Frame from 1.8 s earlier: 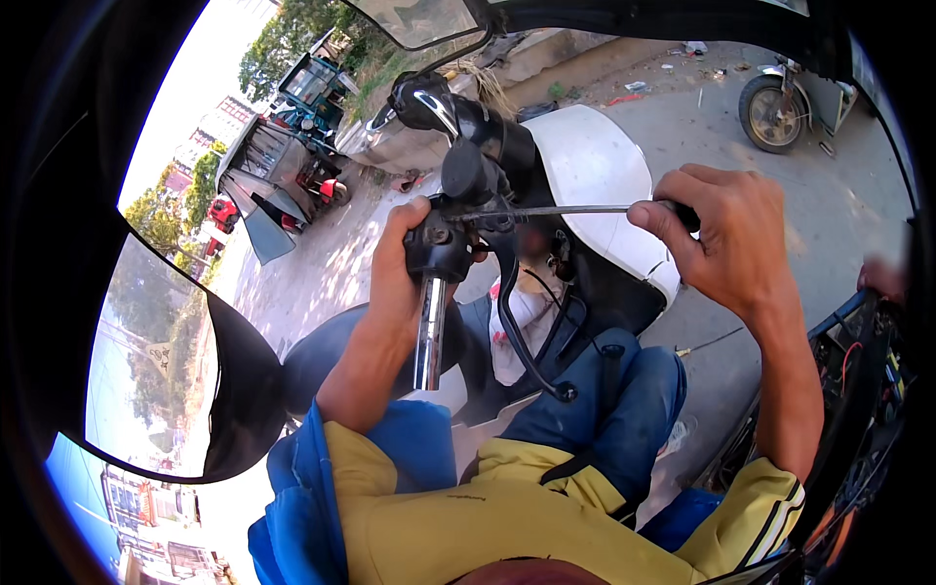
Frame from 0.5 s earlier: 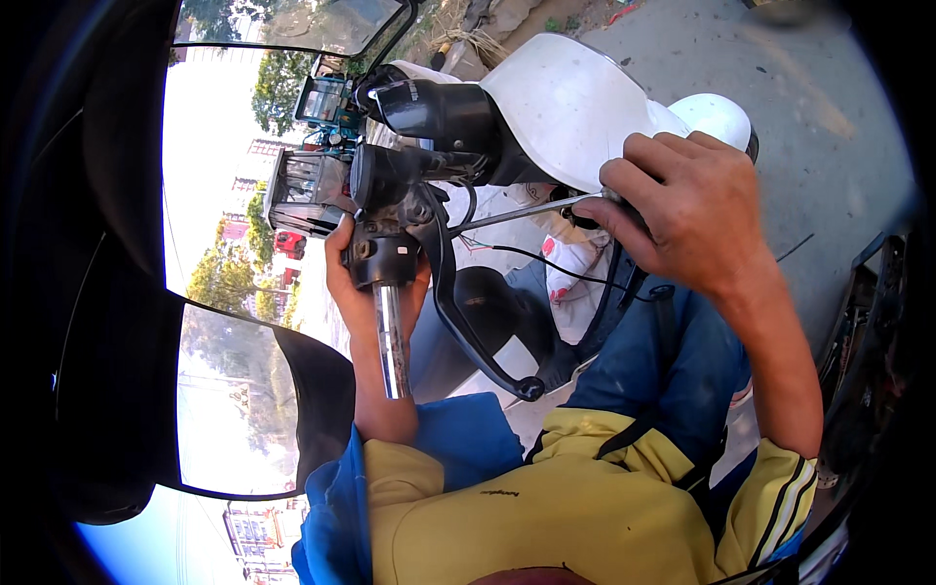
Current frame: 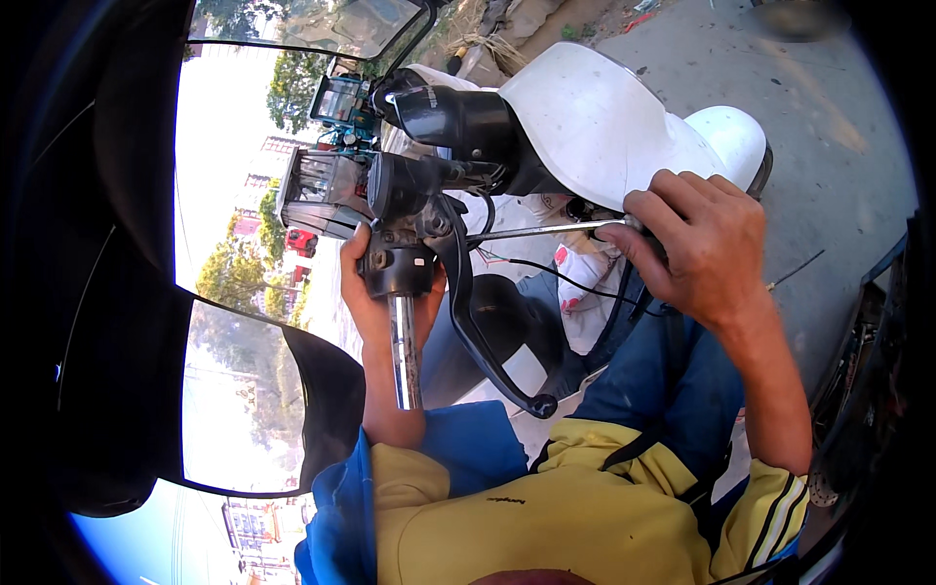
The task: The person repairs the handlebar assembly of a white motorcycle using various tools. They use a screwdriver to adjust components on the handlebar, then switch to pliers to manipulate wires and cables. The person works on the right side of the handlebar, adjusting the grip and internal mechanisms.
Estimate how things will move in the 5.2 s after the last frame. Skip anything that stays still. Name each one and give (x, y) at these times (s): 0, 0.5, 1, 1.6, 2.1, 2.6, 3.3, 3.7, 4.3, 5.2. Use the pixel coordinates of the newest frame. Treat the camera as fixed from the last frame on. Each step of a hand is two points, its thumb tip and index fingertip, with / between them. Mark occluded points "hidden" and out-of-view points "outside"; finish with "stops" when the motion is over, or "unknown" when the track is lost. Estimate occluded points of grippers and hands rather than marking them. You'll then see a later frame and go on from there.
teal L-shaped socket wrench: hidden hidden hidden hidden hidden hidden hidden (513, 312) (471, 310) (365, 224)
left hand: (350, 232)/(398, 202) (348, 225)/(395, 204) (348, 227)/(394, 205) (346, 233)/(391, 210) (352, 229)/(395, 210) (352, 230)/(400, 211) (480, 240)/(492, 215) (512, 320)/(506, 282) (467, 312)/(482, 305) (355, 232)/(363, 214)
right hand: (620, 232)/(643, 215) (617, 243)/(638, 220) (621, 238)/(638, 216) (607, 238)/(636, 223) (613, 242)/(643, 224) (649, 237)/(675, 229) unknown

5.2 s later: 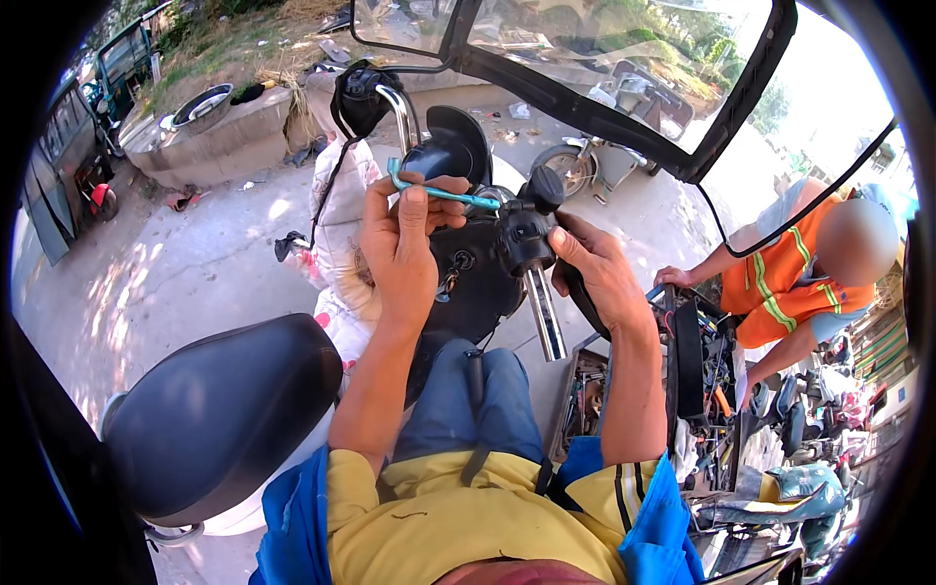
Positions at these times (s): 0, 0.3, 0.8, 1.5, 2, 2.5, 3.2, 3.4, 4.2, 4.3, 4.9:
teal L-shaped socket wrench: (436, 192) (448, 208) (449, 208) (443, 207) (447, 206) (446, 201) (458, 246) (438, 237) (450, 232) (451, 232) (459, 228)
left hand: (411, 189)/(421, 180) (430, 206)/(427, 190) (420, 215)/(411, 209) (380, 215)/(413, 197) (385, 191)/(404, 204) (395, 202)/(408, 192) (451, 229)/(464, 240) (423, 220)/(433, 217) (407, 232)/(424, 222) (409, 234)/(425, 223) (428, 236)/(429, 213)
right hand: (555, 227)/(542, 219) (557, 228)/(542, 229) (541, 271)/(545, 229) (527, 273)/(539, 236) (523, 272)/(537, 241) (534, 275)/(555, 235) (563, 291)/(568, 252) (566, 292)/(574, 252) (576, 290)/(584, 245) (578, 289)/(585, 244) (572, 282)/(578, 242)

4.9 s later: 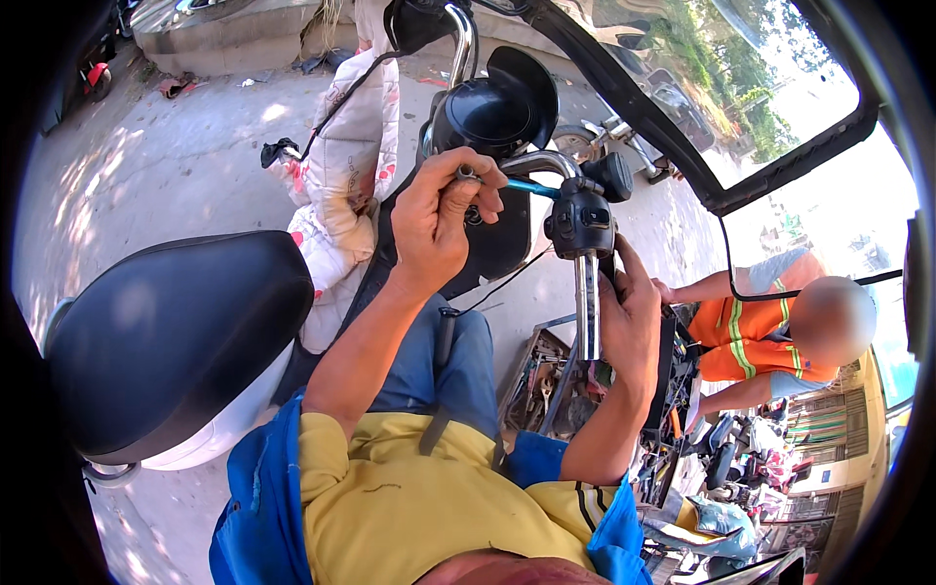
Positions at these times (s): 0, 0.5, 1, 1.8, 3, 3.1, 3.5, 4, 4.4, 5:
teal L-shaped socket wrench: (515, 184) (527, 187) (529, 184) (528, 194) (516, 152) (514, 154) (491, 145) (491, 139) (492, 133) (482, 142)
left hand: (477, 182)/(485, 156) (531, 187)/(535, 202) (538, 191)/(532, 204) (536, 198)/(535, 197) (549, 167)/(527, 179) (551, 171)/(535, 177) (528, 159)/(523, 159) (529, 157)/(508, 177) (543, 148)/(524, 187) (528, 163)/(522, 158)
right hand: (598, 274)/(613, 236) (594, 277)/(614, 240) (591, 275)/(608, 237) (595, 274)/(613, 243) (586, 268)/(602, 234) (588, 273)/(603, 240) (586, 271)/(601, 238) (583, 269)/(599, 233) stops

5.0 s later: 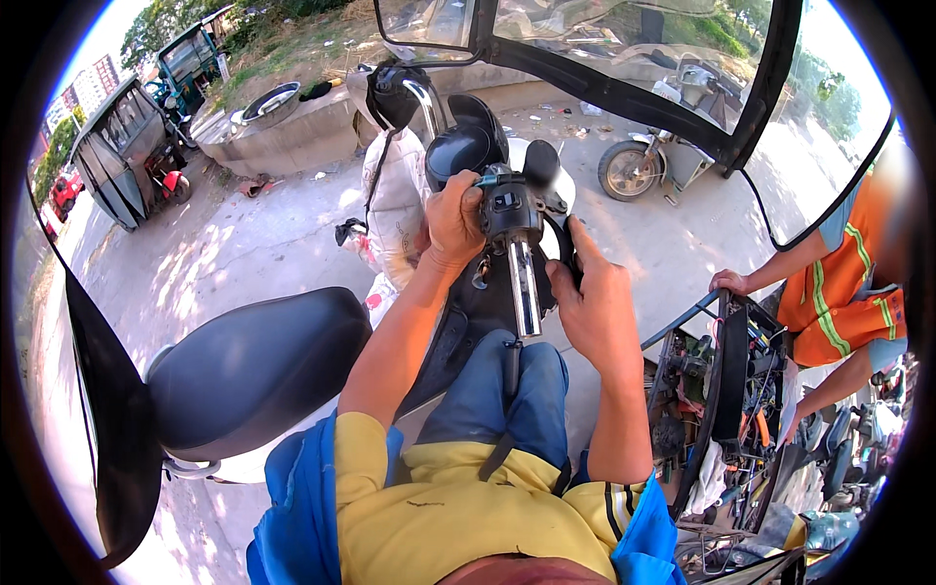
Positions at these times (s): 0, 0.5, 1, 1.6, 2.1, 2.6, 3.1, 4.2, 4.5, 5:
teal L-shaped socket wrench: (484, 180) (502, 204) (504, 200) (506, 194) (553, 409) (757, 472) (761, 395) (761, 395) (761, 395) hidden
left hand: (476, 183)/(479, 181) (485, 205)/(500, 219) (504, 198)/(511, 206) (499, 200)/(504, 202) (548, 409)/(551, 408) (532, 412)/(534, 405) (483, 414)/(486, 406) (482, 407)/(485, 407) (482, 405)/(484, 405) (490, 408)/(489, 398)
right hand: (560, 267)/(574, 225) (580, 265)/(595, 222) (588, 262)/(597, 218) (575, 262)/(592, 226) (548, 433)/(541, 423) (749, 480)/(758, 477) (564, 437)/(572, 425) (756, 402)/(761, 390) (752, 406)/(755, 395) (698, 450)/(709, 443)

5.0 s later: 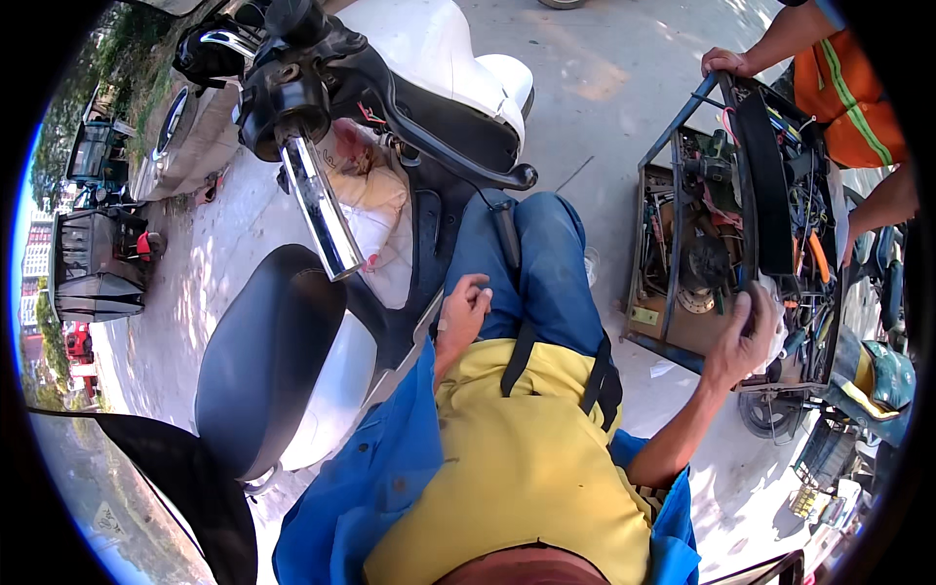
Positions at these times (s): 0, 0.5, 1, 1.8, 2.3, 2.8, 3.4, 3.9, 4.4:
black throttle grip: (507, 234) (507, 233) (489, 335) (454, 303) (421, 253) (376, 190) (385, 186) (446, 234) (354, 233)
left hand: (489, 292)/(485, 280) (503, 211)/(504, 209) (495, 249)/(498, 252) (361, 257)/(373, 216) (330, 203)/(360, 185) (301, 165)/(325, 151) (353, 241)/(357, 240) (447, 243)/(442, 242) (378, 213)/(354, 194)
right hand: (745, 295)/(758, 283) (505, 241)/(516, 214) (497, 361)/(484, 304) (430, 313)/(414, 247) (371, 238)/(352, 219) (338, 186)/(334, 164) (337, 231)/(365, 154) (495, 354)/(541, 193) (689, 352)/(685, 341)

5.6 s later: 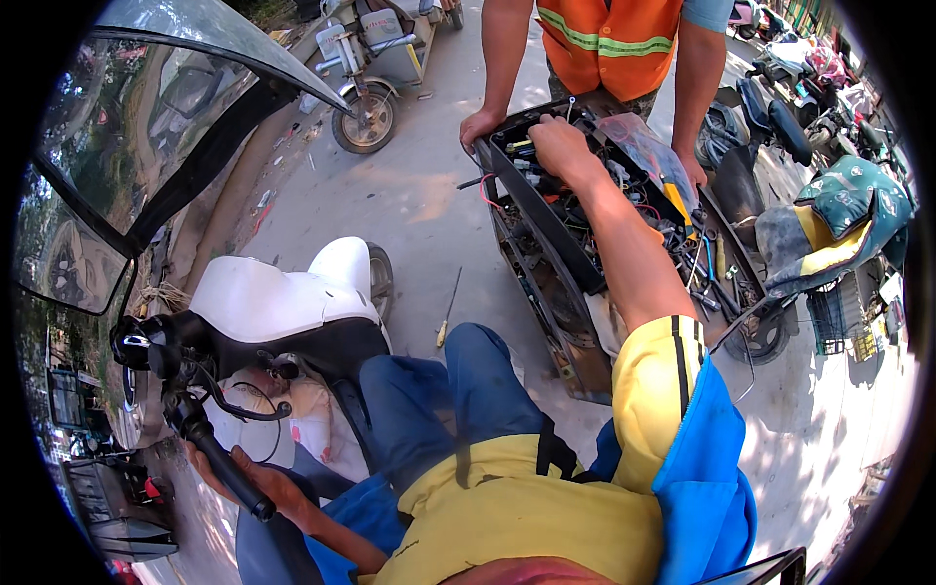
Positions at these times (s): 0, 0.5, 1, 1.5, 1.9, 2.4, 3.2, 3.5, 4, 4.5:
yellow and green folding hex key set: hidden (573, 95) (609, 75) (401, 307) (373, 372) (409, 399) (391, 426) (379, 430) (357, 430) (365, 417)
left hand: (228, 449)/(196, 450) (230, 448)/(197, 445) (244, 447)/(200, 456) (365, 435)/(328, 392) (363, 404)/(346, 367) (394, 425)/(366, 387) (379, 436)/(361, 413) (357, 445)/(346, 434) (349, 462)/(335, 448) (220, 503)/(246, 471)
right hand: (544, 142)/(537, 139) (569, 111)/(588, 98) (595, 77)/(618, 72) (407, 308)/(397, 271) (374, 392)/(364, 360) (429, 348)/(373, 364) (375, 408)/(362, 410) (360, 424)/(351, 422) (353, 446)/(343, 452) (358, 434)/(354, 427)

